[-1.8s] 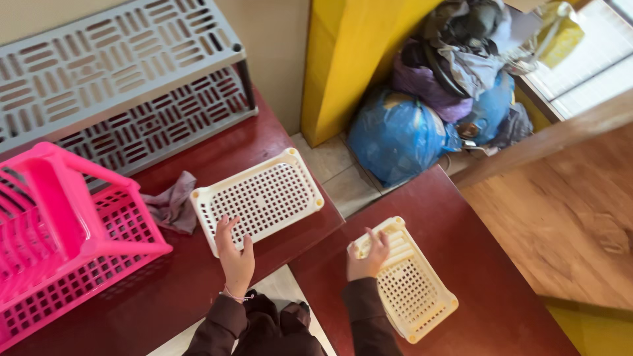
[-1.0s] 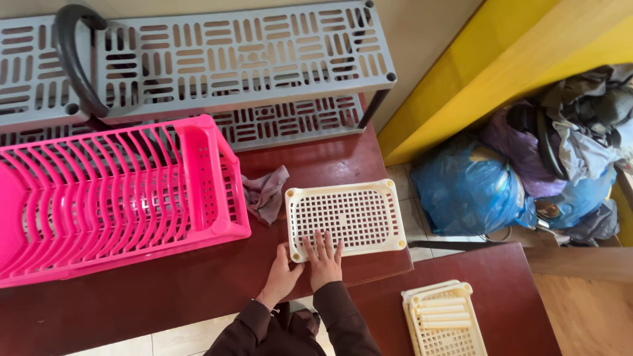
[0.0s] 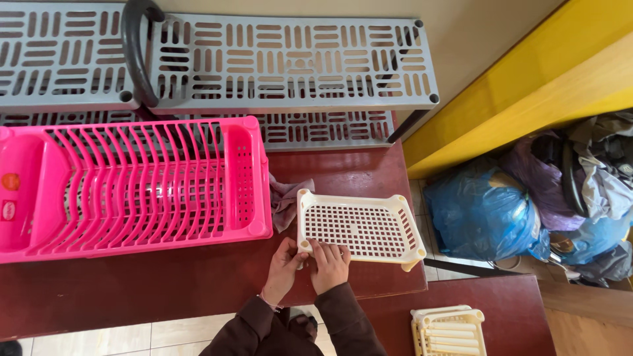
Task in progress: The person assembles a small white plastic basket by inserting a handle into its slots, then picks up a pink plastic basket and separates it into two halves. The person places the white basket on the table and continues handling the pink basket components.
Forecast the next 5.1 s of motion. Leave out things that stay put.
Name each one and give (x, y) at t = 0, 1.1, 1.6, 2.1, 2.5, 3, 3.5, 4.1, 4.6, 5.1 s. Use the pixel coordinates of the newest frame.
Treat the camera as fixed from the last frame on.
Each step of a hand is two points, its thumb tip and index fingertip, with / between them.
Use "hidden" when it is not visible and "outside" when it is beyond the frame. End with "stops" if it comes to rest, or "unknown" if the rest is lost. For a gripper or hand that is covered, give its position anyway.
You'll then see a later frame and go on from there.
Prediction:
white perforated plastic basket tray: (359, 228) (352, 221) (348, 213) (348, 216) (350, 213) (358, 219) (359, 219) (350, 234) (351, 237) (359, 241)
short white plastic leg: (302, 259) (299, 249) (299, 248) (295, 249) (297, 248) (289, 241) (288, 251) (309, 238) (316, 242) (316, 244)
left hand: (306, 253)/(301, 252) (299, 238)/(297, 243) (298, 240)/(296, 244) (293, 237)/(301, 235) (296, 239)/(305, 235) (294, 245)/(290, 231) (294, 254)/(290, 241) (316, 245)/(309, 226) (310, 236)/(309, 221) (291, 229)/(293, 214)
right hand: (311, 257)/(311, 239) (311, 243)/(303, 226) (312, 243)/(303, 227) (310, 242)/(300, 223) (312, 242)/(302, 220) (317, 240)/(306, 214) (319, 254)/(315, 243) (308, 277)/(308, 263) (309, 265)/(323, 263) (303, 265)/(307, 232)

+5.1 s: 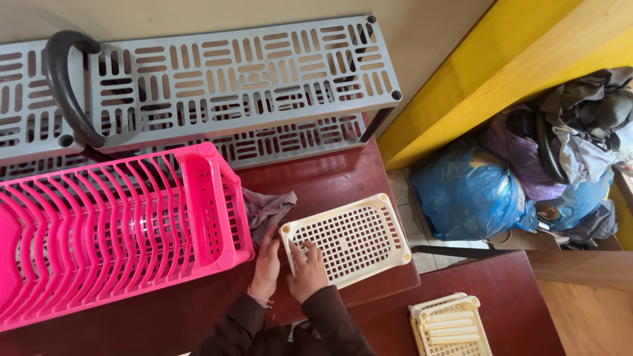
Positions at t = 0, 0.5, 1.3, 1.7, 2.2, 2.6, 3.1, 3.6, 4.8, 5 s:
white perforated plastic basket tray: (345, 243) (347, 243) (341, 236) (340, 236) (339, 231) (333, 236) stops
short white plastic leg: (302, 253) (303, 259) (297, 252) (295, 254) (291, 254) (291, 273) (295, 277) (294, 257) (303, 257) (302, 258)
short white plastic leg: hidden (268, 247) hidden hidden (240, 264) (249, 266) (264, 264) (263, 264) (281, 266) (282, 267)
left hand: (276, 240)/(277, 224) (285, 245)/(286, 231) (276, 249)/(280, 231) (281, 247)/(283, 235) (272, 259)/(268, 246) (286, 262)/(278, 250) (292, 264)/(283, 253) (291, 265)/(284, 252) (301, 279)/(289, 250) (302, 281)/(291, 250)
right hand: (291, 276)/(291, 242) (305, 282)/(297, 251) (301, 282)/(293, 252) (300, 283)/(290, 254) (300, 277)/(290, 248) (292, 279)/(292, 252) (297, 279)/(296, 261) (309, 265)/(305, 250) stops

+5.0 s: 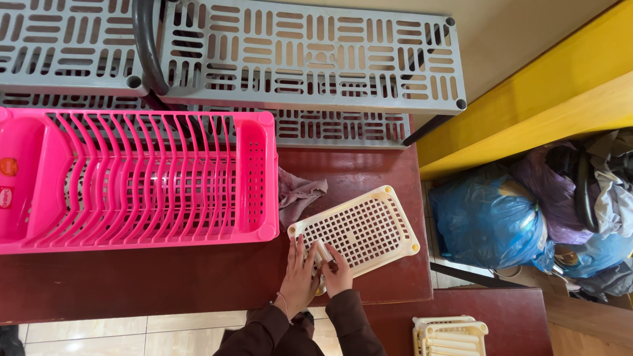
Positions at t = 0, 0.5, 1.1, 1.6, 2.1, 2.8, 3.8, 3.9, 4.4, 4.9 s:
short white plastic leg: (316, 254) hidden hidden hidden (305, 227) stops
short white plastic leg: hidden hidden hidden (419, 253) (423, 245) (426, 243) (416, 258) (415, 255) (410, 239) (349, 237)
left hand: (317, 273)/(313, 241) (319, 275)/(316, 242) (327, 298)/(328, 255) (324, 293)/(343, 277) (314, 291)/(333, 279) (315, 289)/(332, 278) (313, 289)/(333, 276) (316, 289)/(339, 274) (312, 288)/(329, 256) (315, 287)/(318, 243)
right hand: (323, 263)/(326, 245) (320, 264)/(323, 247) (363, 253)/(368, 240) (414, 252)/(420, 238) (424, 241)/(420, 231) (424, 238)/(424, 234) (416, 242)/(406, 249) (411, 246)/(406, 253) (404, 246)/(411, 229) (346, 246)/(352, 234)

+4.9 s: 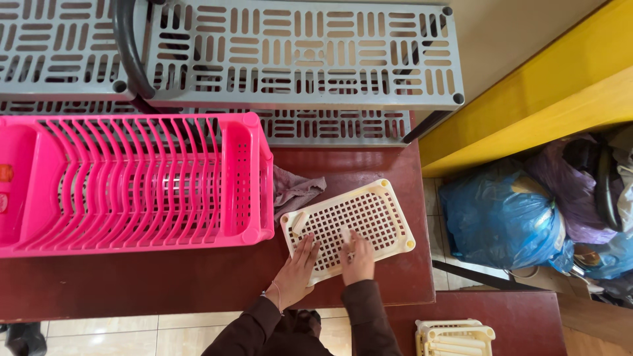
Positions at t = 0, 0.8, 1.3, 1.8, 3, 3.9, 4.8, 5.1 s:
white perforated plastic basket tray: (347, 230) (348, 226) (346, 232) (348, 245) (348, 210) stops
short white plastic leg: (346, 236) (358, 161) stops
left hand: (313, 286)/(316, 242) (322, 282)/(327, 237) (328, 246)/(321, 211) (318, 246)/(311, 214) (314, 217)/(299, 189) (305, 203)/(299, 181) (304, 201)/(301, 176) (305, 201)/(301, 175)
right hand: (345, 246)/(352, 233) (402, 232)/(419, 212) (395, 253)/(400, 245) (395, 266)/(400, 246) (411, 258)/(415, 238) (403, 256)/(393, 242) (395, 266)/(392, 254) (400, 260)/(387, 247)

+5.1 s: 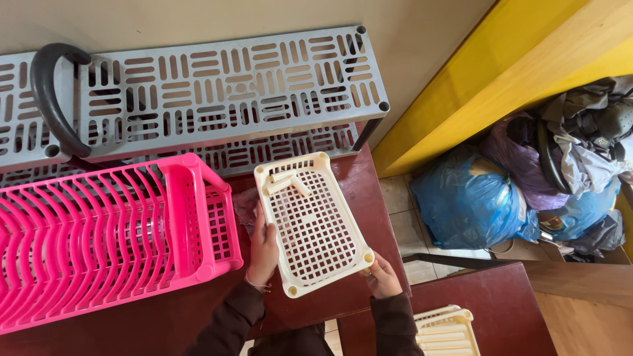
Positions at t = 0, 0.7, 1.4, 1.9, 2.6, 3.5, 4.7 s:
white perforated plastic basket tray: (313, 223) (309, 220) (310, 223) (318, 227) (315, 227) (329, 264) (381, 286)
short white plastic leg: (365, 271) (364, 269) (363, 267) (372, 274) (394, 253) (325, 239) outside
left hand: (272, 225)/(263, 201) (268, 223)/(261, 201) (270, 226)/(259, 204) (276, 228)/(268, 205) (276, 228)/(265, 201) (297, 265)/(295, 238) (346, 296)/(343, 276)
right hand: (374, 262)/(361, 251) (368, 261)/(366, 257) (366, 256)/(362, 249) (376, 255)/(359, 258) (406, 240)/(392, 233) (319, 233)/(320, 212) outside/(417, 346)

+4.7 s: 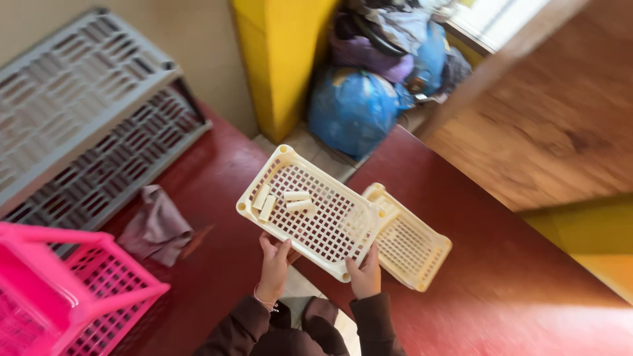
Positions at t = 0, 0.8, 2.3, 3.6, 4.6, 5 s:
white perforated plastic basket tray: (311, 212) (381, 238) (378, 244) stops
left hand: (287, 239)/(277, 227) (330, 219)/(331, 218) (326, 230)/(325, 228) (328, 236)/(328, 231) (328, 240)/(343, 208) (325, 238)/(340, 211)
right hand: (348, 259)/(365, 233) (404, 281)/(423, 268) (409, 286)/(428, 271) (411, 285)/(429, 268) (406, 289)/(438, 266) (408, 288)/(437, 265)

